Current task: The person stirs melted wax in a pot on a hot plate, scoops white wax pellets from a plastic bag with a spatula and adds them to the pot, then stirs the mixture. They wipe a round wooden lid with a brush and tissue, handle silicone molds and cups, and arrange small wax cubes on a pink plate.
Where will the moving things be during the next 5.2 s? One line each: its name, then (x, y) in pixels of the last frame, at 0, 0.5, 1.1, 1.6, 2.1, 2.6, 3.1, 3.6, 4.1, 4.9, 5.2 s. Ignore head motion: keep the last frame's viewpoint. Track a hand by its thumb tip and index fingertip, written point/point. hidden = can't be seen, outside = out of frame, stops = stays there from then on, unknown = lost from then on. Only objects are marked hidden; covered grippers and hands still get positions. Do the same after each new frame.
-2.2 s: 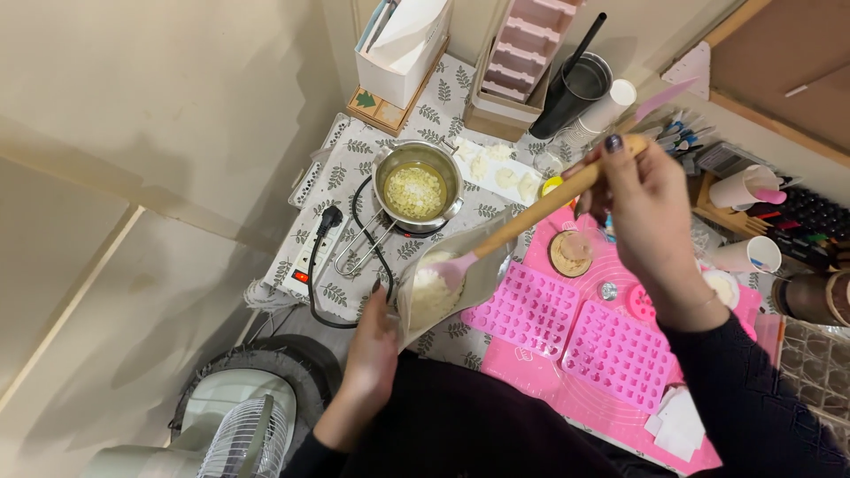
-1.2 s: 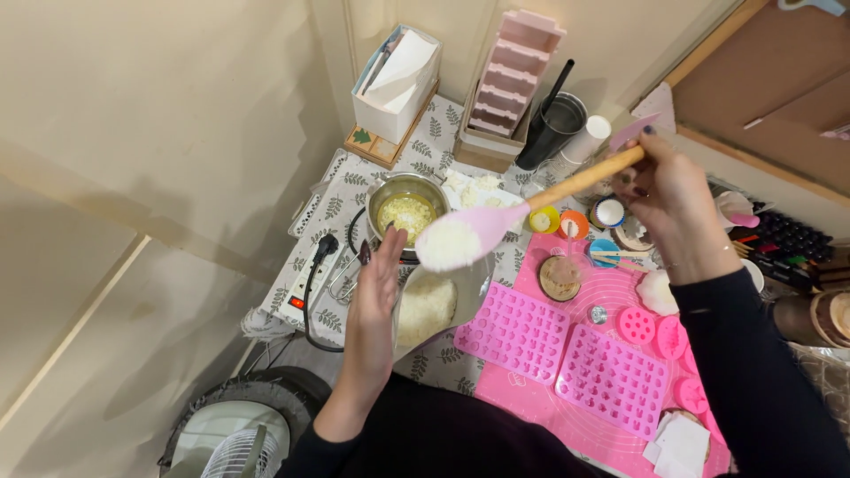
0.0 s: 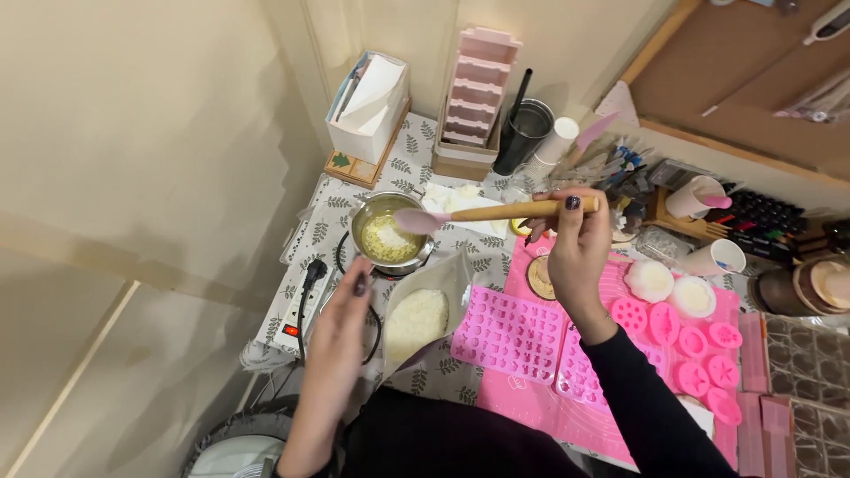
pink spoon spatula with wooden handle: (494, 212) (509, 217) (566, 293) (628, 309) (692, 147) (612, 161) (623, 172) stops
plastic bag of wax pellets: (424, 316) (424, 316) (424, 316) (424, 316) (424, 316) (424, 316) (450, 312) (424, 319) (423, 313) (418, 320) (424, 314)
left hand: (368, 295)/(365, 264) (332, 301)/(324, 271) (564, 344)/(542, 290) (622, 301)/(632, 280) (576, 296)/(522, 232) (495, 319)/(441, 271) (463, 296)/(448, 265) (451, 274)/(437, 270) (439, 287)/(419, 284) (377, 381)/(361, 371) (387, 388)/(365, 388)
right hand: (574, 200)/(561, 198) (607, 224)/(594, 223) (669, 359)/(653, 353) (601, 349)/(609, 316) (669, 152)/(667, 146) (592, 167)/(596, 165) (481, 253)/(473, 212) (457, 259)/(448, 259) (458, 246)/(453, 246) (448, 246)/(444, 249) (455, 253)/(448, 248)

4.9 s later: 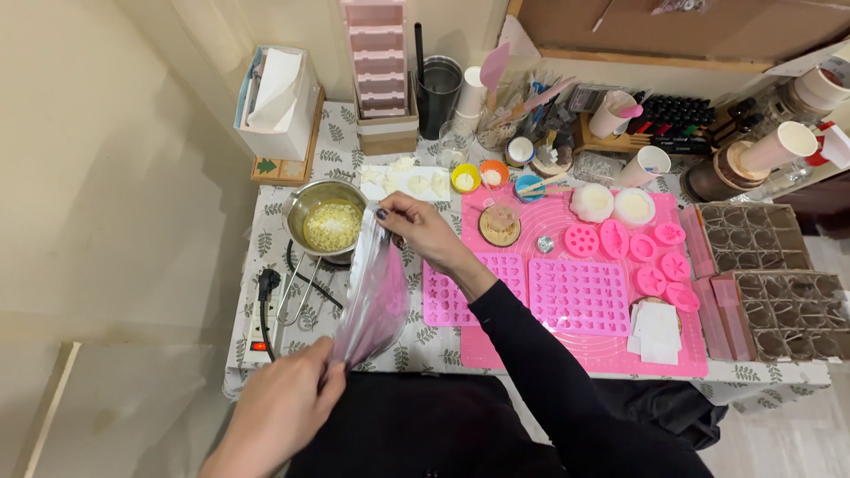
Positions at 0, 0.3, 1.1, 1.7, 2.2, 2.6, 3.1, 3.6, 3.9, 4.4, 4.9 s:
plastic bag of wax pellets: (372, 295) (377, 287) (463, 223) (477, 206) (475, 186) (467, 185) (364, 26) (325, 34) (315, 49) (317, 61) (318, 75)
left hand: (341, 363)/(324, 358) (353, 366)/(333, 373) (492, 359)/(534, 338) (418, 253)/(424, 244) (406, 251)/(420, 279) (396, 248)/(405, 295) outside (190, 128)/(176, 94) (221, 122)/(233, 115) (311, 46)/(304, 38) (308, 65)/(288, 26)
right hand: (380, 215)/(377, 219) (389, 219)/(383, 217) (508, 281)/(503, 266) (551, 220)/(527, 211) (494, 247)/(559, 229) (489, 243)/(554, 221) (385, 2)/outside (343, 29)/(349, 31) (335, 59)/(338, 58) (323, 124)/(335, 76) (392, 109)/(378, 121)

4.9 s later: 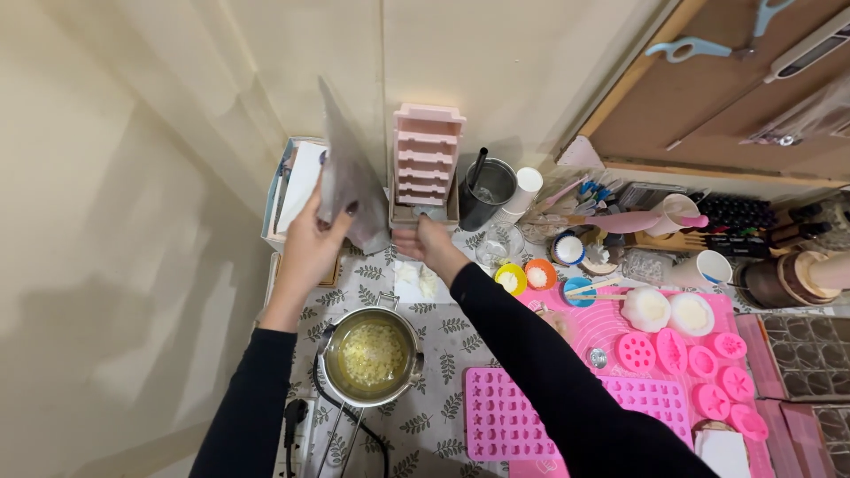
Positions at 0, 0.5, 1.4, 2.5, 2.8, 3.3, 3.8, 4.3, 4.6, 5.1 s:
plastic bag of wax pellets: (349, 179) (386, 181) (362, 194) (355, 203) stops
pink rectangular silicone mold: (515, 417) (515, 417) (515, 417) (509, 431) (506, 433) (489, 418) (478, 414) stops
pink rectangular silicone mold: (640, 412) (640, 412) (640, 412) (640, 412) (640, 412) (610, 444) (603, 439) (608, 440) (621, 444) (612, 443)
left hand: (347, 210)/(330, 168) (425, 239)/(424, 226) (355, 230)/(333, 195) (351, 438)/(335, 428) (351, 454)/(317, 416) (447, 426)/(433, 413) (445, 425)/(436, 420) (444, 431)/(436, 422) (447, 435)/(440, 422) (441, 432)/(433, 419)
right hand: (421, 214)/(405, 222) (415, 227)/(405, 211) (421, 241)/(411, 250) (515, 461)/(501, 454) outside/(542, 467) (651, 455)/(669, 446) (656, 435)/(657, 433) (654, 437)/(655, 432) (666, 440)/(662, 435) (661, 443)/(660, 434)

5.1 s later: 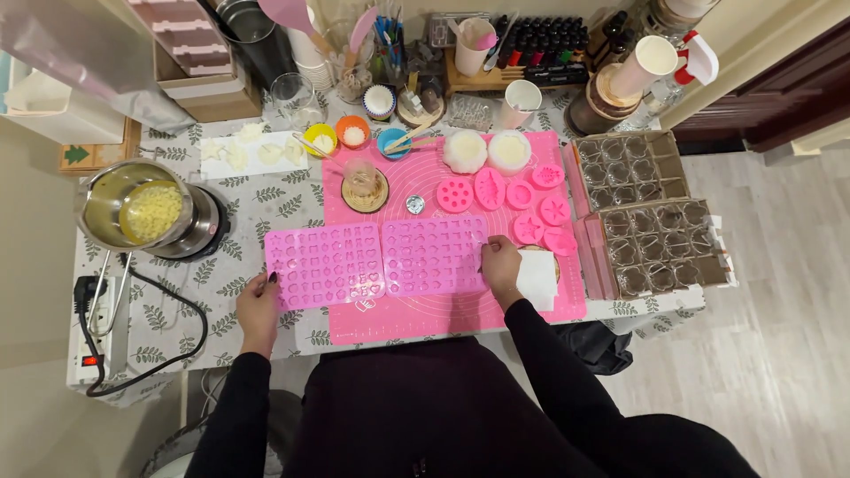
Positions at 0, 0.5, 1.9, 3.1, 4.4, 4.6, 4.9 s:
pink rectangular silicone mold: (434, 255) (450, 247) stops
white tissues: (537, 279) (528, 268) (421, 295) (389, 227) (383, 269) (384, 284) (389, 293)
round wooden lid: (533, 250) (533, 250) (529, 264) (419, 159) (395, 183) (390, 198) (397, 208)
blue and white scraping tool: hidden hidden hidden hidden (471, 177) (462, 194) (463, 202)
left hand: (275, 281)/(271, 274) (300, 278)/(267, 257) (413, 286)/(427, 264) (372, 120)/(438, 122) (328, 152)/(403, 130) (325, 170)/(402, 144) (332, 177)/(409, 150)
right hand: (486, 247)/(489, 242) (517, 265)/(536, 254) (510, 276)/(559, 257) (512, 106)/(533, 75) (463, 179)/(455, 158) (446, 194)/(431, 170) (450, 201)/(433, 180)

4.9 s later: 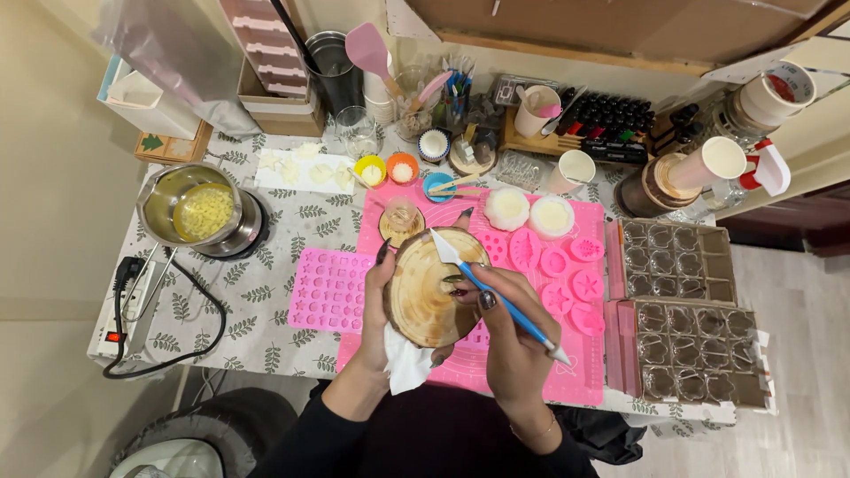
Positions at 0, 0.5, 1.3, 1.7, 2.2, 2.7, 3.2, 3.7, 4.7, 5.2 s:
white tissues: (406, 361) (410, 377) (409, 398) (407, 406) (395, 397) (364, 362) (352, 357) (350, 347) (365, 338) (367, 324)
round wooden lid: (436, 287) (444, 297) (443, 316) (440, 323) (431, 316) (387, 304) (372, 300) (370, 288) (383, 282) (388, 269)
blue and white scraping tool: (501, 297) (510, 306) (522, 336) (512, 343) (509, 350) (494, 271) (445, 214) (450, 216) (447, 213) (462, 214)
left hand: (382, 249)/(458, 235) (390, 258)/(467, 257) (386, 278)/(474, 284) (382, 282)/(471, 277) (364, 267)/(460, 246) (344, 269)/(404, 268) (327, 272)/(385, 260) (324, 259)/(382, 247) (341, 258)/(388, 253) (345, 241)/(399, 239)
right hand: (488, 293)/(476, 268) (500, 304)/(484, 280) (507, 332)/(497, 306) (495, 339)/(485, 316) (494, 347)/(482, 322) (481, 270)/(469, 251) (440, 210)/(433, 195) (443, 209)/(434, 197) (444, 207)/(436, 194) (451, 208)/(449, 194)

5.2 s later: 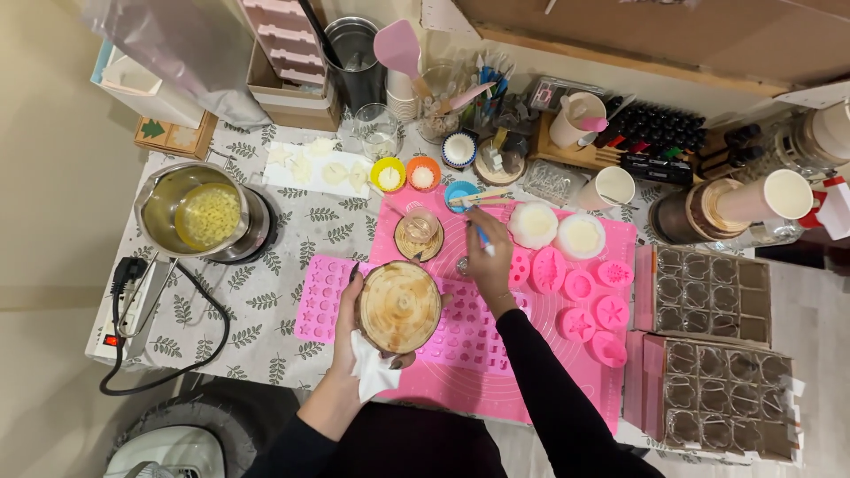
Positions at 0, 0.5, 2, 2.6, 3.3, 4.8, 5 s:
white tissues: (375, 369) (382, 376) (465, 395) (453, 393) (421, 364) (418, 290) (393, 299)
round wooden lid: (400, 307) (408, 314) (519, 377) (537, 372) (556, 382) (584, 396) (584, 396)
blue and white scraping tool: (481, 235) (470, 235) (559, 396) (571, 401) (591, 406) (664, 253) (635, 197)
left hand: (354, 274)/(414, 271) (364, 279)/(423, 275) (506, 345)/(507, 366) (479, 349)/(485, 366) (430, 325)/(438, 334) (410, 281)/(415, 270) (379, 291)/(385, 281)
right hand: (470, 227)/(469, 213) (463, 228)/(456, 214) (571, 397)/(549, 383) (577, 399)/(567, 384) (603, 407)/(587, 390) (646, 243)/(641, 237) (629, 197)/(640, 192)

